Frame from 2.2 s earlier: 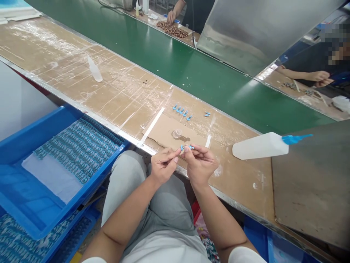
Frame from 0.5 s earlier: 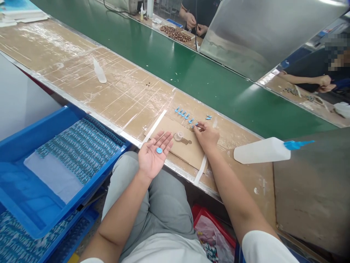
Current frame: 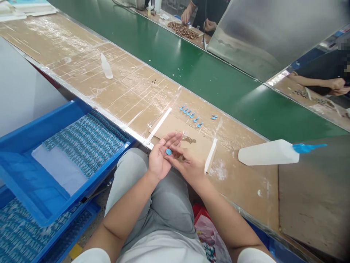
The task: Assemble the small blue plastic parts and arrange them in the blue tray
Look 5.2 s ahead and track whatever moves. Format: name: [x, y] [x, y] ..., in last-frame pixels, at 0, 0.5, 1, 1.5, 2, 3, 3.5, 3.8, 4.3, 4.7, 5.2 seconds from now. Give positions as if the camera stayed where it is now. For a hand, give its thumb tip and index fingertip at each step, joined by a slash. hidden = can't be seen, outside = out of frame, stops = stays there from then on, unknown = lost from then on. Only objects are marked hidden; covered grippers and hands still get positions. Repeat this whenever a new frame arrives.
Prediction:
small blue plastic figurine: [213, 118] [213, 118] [213, 118] [213, 118] [215, 117] [213, 122] [212, 129] [204, 129] [189, 131] [188, 130] [185, 141]
round blue plastic base: [168, 152] [181, 148] [180, 144] stops
left hand: [166, 140]/[174, 133] [176, 145]/[182, 147] [179, 147]/[180, 140] stops
right hand: [169, 160]/[171, 149] [181, 155]/[183, 144] [211, 130]/[212, 124] [214, 122]/[214, 118] [213, 120]/[213, 117] [212, 125]/[209, 121] [211, 128]/[213, 126] [204, 132]/[205, 128] [191, 133]/[189, 131] [191, 133]/[191, 130] [189, 144]/[193, 138]

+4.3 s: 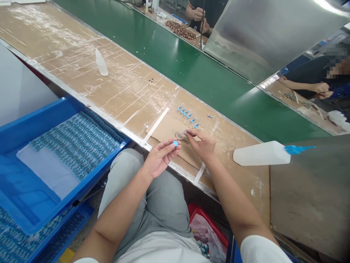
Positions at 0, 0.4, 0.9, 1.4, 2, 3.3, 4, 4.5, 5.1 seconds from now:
small blue plastic figurine: [187, 132] [187, 132] [184, 144] [177, 147] [177, 150] [190, 165] [199, 167] [199, 154] [191, 152]
round blue plastic base: [176, 144] [175, 143] [176, 144] [176, 144] [175, 147] [180, 166] [184, 167] [182, 152] [180, 148]
left hand: [175, 146]/[176, 141] [174, 145]/[175, 140] [176, 147]/[176, 142] [175, 147]/[176, 142] [176, 150]/[175, 145] [181, 170]/[174, 164] [186, 169]/[177, 163] [181, 155]/[176, 150] [181, 152]/[169, 137]
right hand: [188, 134]/[186, 132] [189, 133]/[188, 131] [187, 145]/[190, 140] [183, 148]/[186, 142] [180, 152]/[183, 146] [183, 166]/[186, 157] [185, 165]/[187, 156] [186, 152]/[190, 146] [183, 150]/[188, 145]

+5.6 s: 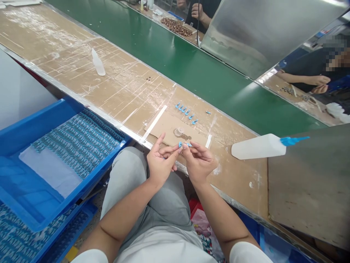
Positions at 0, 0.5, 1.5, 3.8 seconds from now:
small blue plastic figurine: [186, 145] [188, 145] [198, 124] [198, 124]
round blue plastic base: [180, 145] [182, 146] [196, 126] [196, 126]
left hand: [181, 149]/[163, 132] [183, 150]/[171, 135] [158, 147]/[159, 133] unknown
right hand: [184, 147]/[190, 143] [185, 147]/[190, 143] [199, 125]/[202, 123] [212, 151]/[210, 147]

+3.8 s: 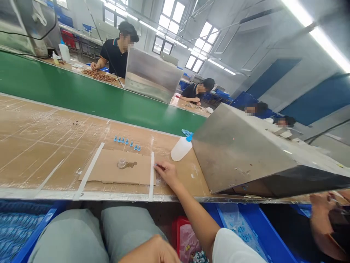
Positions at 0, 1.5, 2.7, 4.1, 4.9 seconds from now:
small blue plastic figurine: hidden [124, 161] [109, 179] [102, 194] [67, 159]
round blue plastic base: hidden [107, 179] [110, 181] [110, 201] [75, 174]
pile of small blue plastic parts: [186, 133] [186, 133] [186, 133] [186, 133] [155, 126]
right hand: [156, 167]/[155, 164] [127, 161]/[125, 159] [117, 179]/[119, 172] [112, 197]/[116, 181] [146, 127]/[153, 123]

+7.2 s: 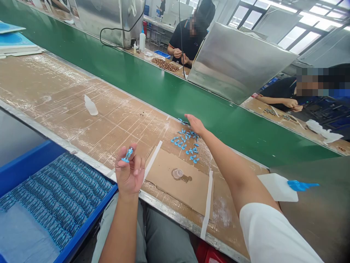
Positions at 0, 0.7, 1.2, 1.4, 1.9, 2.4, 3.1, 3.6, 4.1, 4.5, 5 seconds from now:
small blue plastic figurine: [129, 153] [126, 152] [122, 152] [121, 152] [118, 152] [121, 152] [124, 151] [123, 151] [127, 150] [128, 155] [155, 218]
round blue plastic base: [125, 160] [123, 158] [118, 158] [118, 158] [114, 159] [118, 159] [120, 157] [120, 158] [124, 156] [124, 161] [149, 231]
pile of small blue plastic parts: [187, 134] [188, 137] [187, 137] [188, 137] [189, 138] [185, 142] [195, 148] [199, 152] [205, 154] [204, 155] [204, 150]
left hand: [121, 163]/[124, 150] [118, 161]/[122, 149] [111, 157]/[117, 149] [113, 159]/[117, 149] [110, 160]/[114, 148] [112, 158]/[117, 150] [114, 155]/[120, 148] [112, 155]/[119, 149] [116, 154]/[122, 147] [119, 163]/[124, 152] [143, 245]/[151, 202]
right hand: [188, 116]/[183, 118] [189, 117]/[183, 120] [193, 120]/[188, 125] [199, 118]/[192, 123] [204, 133]/[197, 134] [181, 138]/[178, 134] [191, 144]/[191, 144] [188, 148]/[187, 146] [196, 139]/[193, 136] [198, 143]/[194, 140] [204, 190]/[200, 185]

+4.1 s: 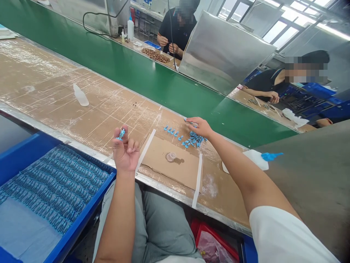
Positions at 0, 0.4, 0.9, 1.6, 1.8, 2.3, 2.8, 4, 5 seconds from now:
small blue plastic figurine: [122, 134] [123, 136] [151, 179] [182, 246] [191, 243] [211, 256] [198, 244] outside hidden
round blue plastic base: [119, 139] [120, 142] [146, 189] outside [184, 256] [199, 260] [188, 244] outside hidden
left hand: [112, 137]/[117, 131] [116, 144]/[119, 135] [142, 198]/[147, 168] outside/[178, 242] outside/[173, 248] outside/[184, 253] outside/[178, 247] outside [8, 212]/outside
right hand: [187, 126]/[185, 124] [188, 130]/[186, 128] [192, 159]/[189, 157] [181, 257]/[185, 225] [190, 248]/[192, 221] [205, 261]/[228, 252] [191, 238]/[200, 227] [113, 230]/[121, 202] [134, 234]/[140, 214]

